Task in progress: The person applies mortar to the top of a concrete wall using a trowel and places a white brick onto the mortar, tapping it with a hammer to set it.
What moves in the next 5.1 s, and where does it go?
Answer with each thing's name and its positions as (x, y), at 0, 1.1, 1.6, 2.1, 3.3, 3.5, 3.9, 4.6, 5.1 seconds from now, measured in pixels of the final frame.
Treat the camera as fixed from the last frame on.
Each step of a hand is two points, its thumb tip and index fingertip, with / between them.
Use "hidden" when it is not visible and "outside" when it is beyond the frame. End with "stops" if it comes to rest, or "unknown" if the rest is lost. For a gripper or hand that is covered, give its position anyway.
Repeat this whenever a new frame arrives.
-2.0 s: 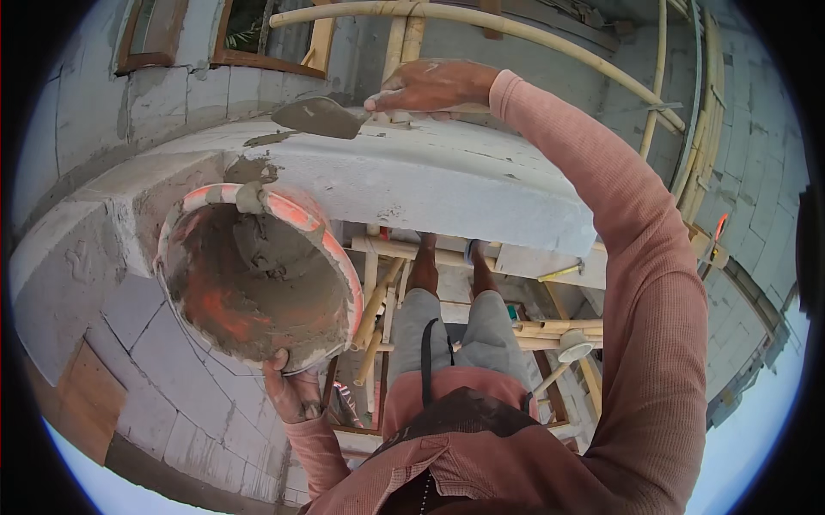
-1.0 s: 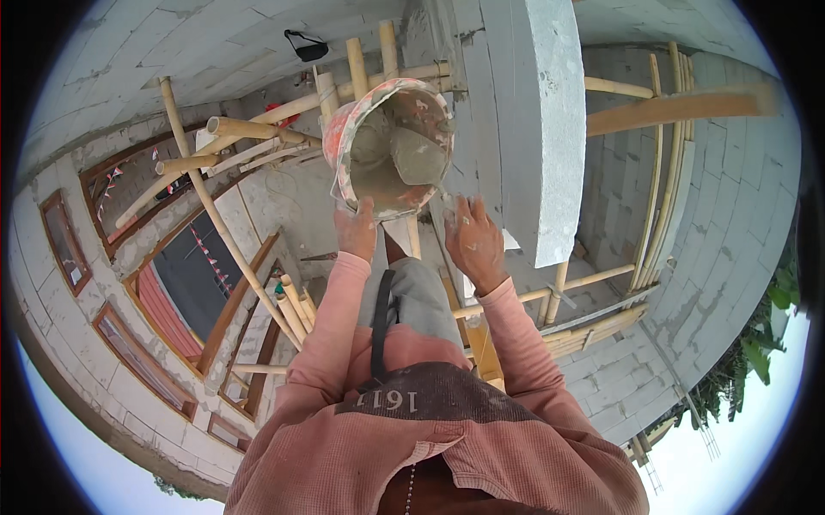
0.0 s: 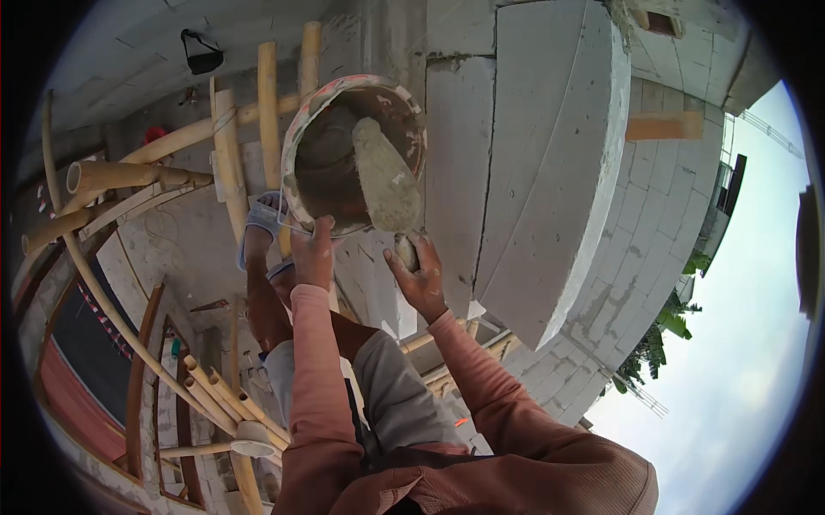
orange mortar bucket: (355, 154) (332, 155) (334, 167) (333, 136) (277, 186) (277, 198) (265, 210) (276, 228) (277, 237)
wooden-handled trowel: (397, 216) (489, 76) (535, 106) (356, 194) (572, 81) (589, 80) (511, 71) (543, 75) (502, 117)
left hand: (329, 220)/(316, 204) (306, 216)/(299, 208) (309, 228)/(295, 210) (286, 206)/(276, 181) (253, 260)/(238, 237) (251, 268)/(241, 253) (244, 285)/(224, 259) (251, 300)/(236, 275) (259, 308)/(242, 285)
right hand: (387, 251)/(403, 230) (482, 93)/(471, 96) (520, 128)/(504, 126) (398, 208)/(396, 187) (575, 95)/(549, 87) (593, 97)/(565, 90) (484, 90)/(473, 98) (513, 83)/(501, 89) (500, 137)/(484, 138)

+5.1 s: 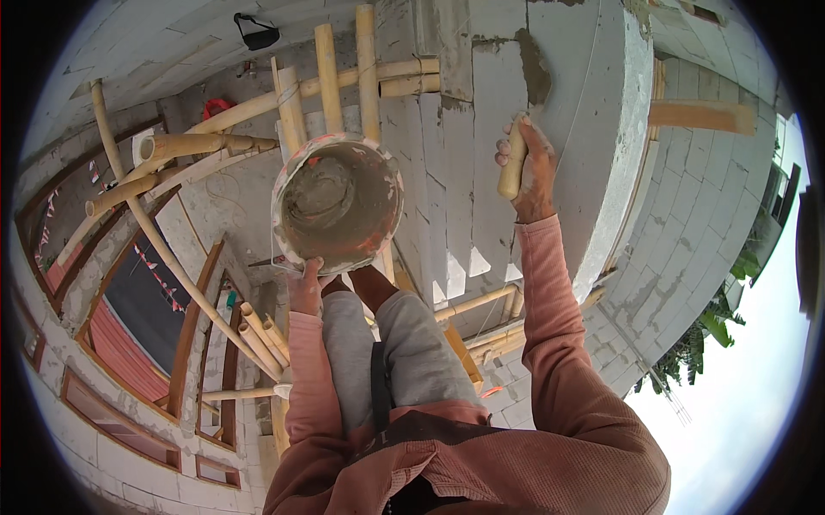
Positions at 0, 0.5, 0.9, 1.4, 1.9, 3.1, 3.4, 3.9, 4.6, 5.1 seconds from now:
orange mortar bucket: (336, 202) (330, 205) (335, 210) (357, 236) (475, 294) (470, 420) (454, 436) (463, 438) (462, 444) (451, 461)
wooden-handled trowel: (531, 106) (504, 116) (536, 119) (463, 294) (540, 373) (469, 455) (455, 462) (462, 464) (459, 475) (443, 484)
left hand: (318, 261)/(304, 241) (315, 264)/(301, 245) (314, 267)/(301, 247) (324, 299)/(302, 268) (413, 370)/(415, 330) (475, 419)/(471, 408) (456, 437)/(451, 424) (457, 442)/(454, 431) (455, 443)/(450, 436) (450, 458)/(444, 442)
right hand: (528, 124)/(516, 123) (498, 128)/(489, 132) (524, 136)/(511, 136) (469, 337)/(471, 307) (512, 411)/(525, 382) (452, 472)/(457, 462) (443, 478)/(443, 469) (450, 479)/(452, 470) (448, 491)/(447, 482) (438, 498)/(431, 489)

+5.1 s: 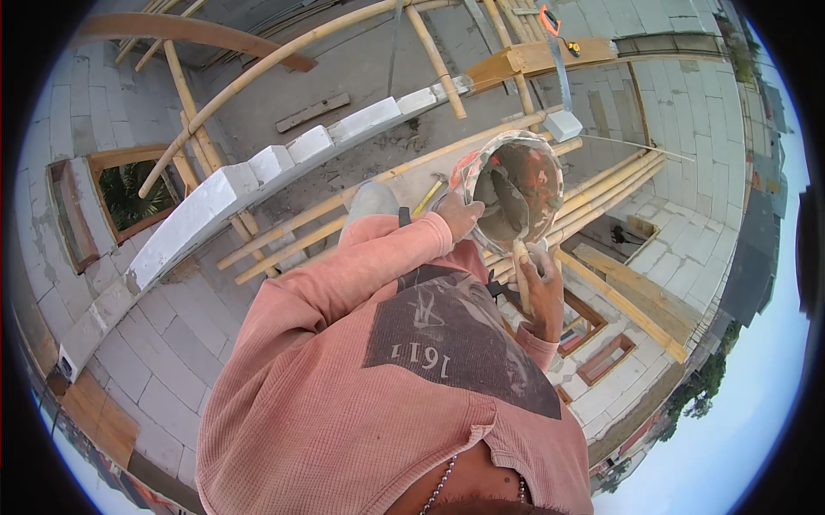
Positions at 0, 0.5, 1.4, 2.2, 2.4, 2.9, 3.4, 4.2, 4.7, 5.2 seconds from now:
orange mortar bucket: (511, 191) (539, 163) (500, 103) (440, 112) (438, 111) (403, 162) (325, 264) (304, 301) (265, 339) (216, 316)
wooden-handled trowel: (518, 232) (545, 199) (541, 104) (491, 94) (466, 94) (434, 166) (349, 250) (280, 280) (290, 313) (235, 296)
left hand: (478, 207)/(469, 200) (516, 177)/(503, 174) (502, 140)/(484, 134) (452, 161)/(433, 157) (451, 166)/(439, 160) (429, 220)/(402, 213) (364, 299)/(351, 293) (347, 329)/(336, 328) (313, 358)/(303, 354) (257, 336)/(255, 330)
right hand: (525, 258)/(527, 247) (554, 224)/(557, 210) (568, 122)/(556, 103) (527, 109)/(510, 87) (509, 118)/(489, 96) (484, 155)/(457, 153) (394, 220)/(363, 233) (323, 273)/(299, 269) (306, 296)/(298, 284) (249, 279)/(247, 279)

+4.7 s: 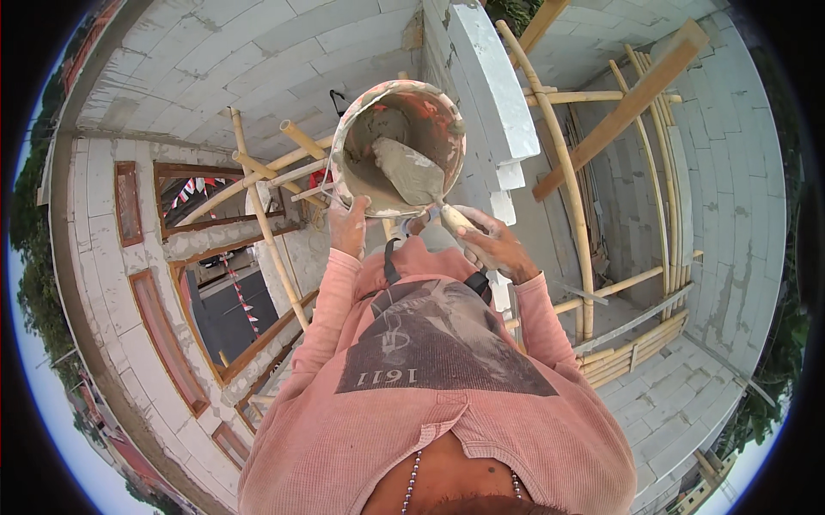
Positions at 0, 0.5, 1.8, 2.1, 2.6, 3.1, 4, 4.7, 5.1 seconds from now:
orange mortar bucket: (398, 148) (429, 96) (317, 156) (315, 149) (335, 133) (363, 112) (421, 58) (363, 71) (345, 101)
wooden-handled trowel: (432, 197) (463, 142) (492, 6) (498, 25) (499, 34) (503, 46) (430, 86) (482, 11) (477, 24)
left hand: (365, 197)/(361, 181) (397, 136)/(394, 130) (309, 193)/(311, 192) (306, 185)/(308, 187) (321, 169)/(322, 170) (342, 144)/(342, 145) (387, 86)/(381, 74) (341, 101)/(340, 102) (328, 131)/(329, 135)
right hand: (460, 231)/(454, 214) (487, 176)/(472, 162) (486, 17)/(490, 21) (491, 38)/(497, 41) (489, 49)/(502, 43) (495, 66)/(507, 59) (448, 96)/(441, 100) (479, 18)/(480, 24) (472, 36)/(480, 37)

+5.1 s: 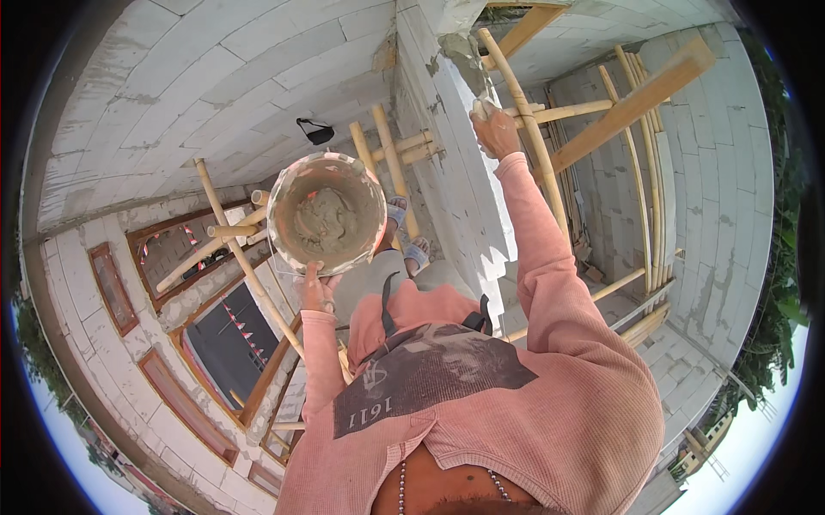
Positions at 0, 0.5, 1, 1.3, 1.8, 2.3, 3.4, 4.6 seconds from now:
orange mortar bucket: (327, 214) (346, 211) (357, 213) (371, 197) (405, 194) (376, 149) (340, 180) (357, 181)
wooden-handled trowel: (478, 93) (477, 113) (496, 120) (461, 211) (427, 255) (462, 256) (488, 126) (510, 127)
left hand: (317, 262)/(317, 257) (330, 260)/(330, 254) (340, 262)/(338, 254) (352, 246)/(343, 229) (373, 242)/(363, 217) (346, 198)/(352, 192) (319, 223)/(319, 214) (336, 226)/(335, 220)
right hand: (472, 114)/(480, 109) (468, 137)/(480, 123) (485, 147)/(496, 134) (488, 231)/(482, 217) (444, 270)/(436, 257) (474, 278)/(452, 264) (483, 153)/(493, 144) (500, 158)/(512, 148)

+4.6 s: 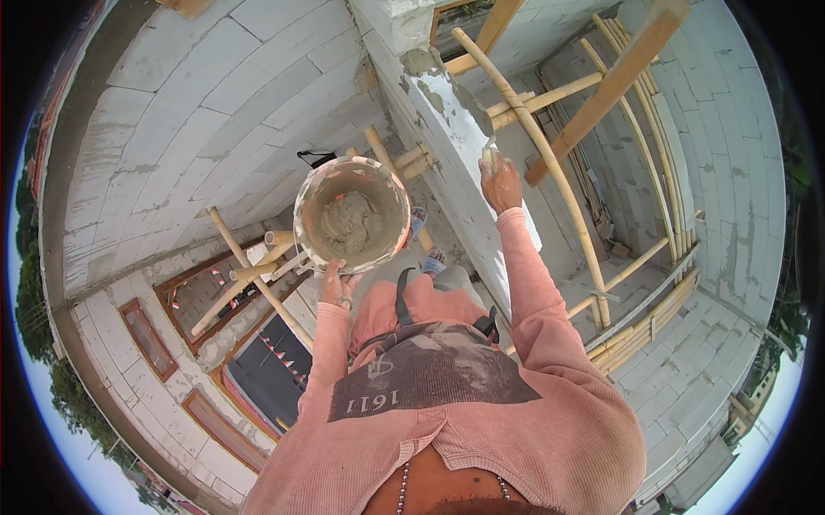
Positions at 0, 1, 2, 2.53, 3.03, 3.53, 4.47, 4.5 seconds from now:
orange mortar bucket: (352, 215) (421, 148) (322, 206) (341, 182) (413, 162) (540, 289) (485, 466) (485, 467)
wooden-handled trowel: (486, 133) (420, 195) (467, 56) outside (536, 170) (549, 370) (368, 294) (368, 294)
left hand: (339, 261)/(339, 254) (374, 196)/(364, 164) (316, 247)/(319, 242) (329, 225)/(329, 217) (367, 187)/(367, 187) (511, 271)/(511, 265) (499, 456)/(497, 449) (498, 458)/(495, 451)
right hand: (482, 166)/(493, 152) (434, 225)/(441, 202) (484, 67)/(487, 57) outside (537, 210)/(540, 212) (536, 389)/(535, 387) (459, 482)/(455, 473) (459, 483)/(456, 474)

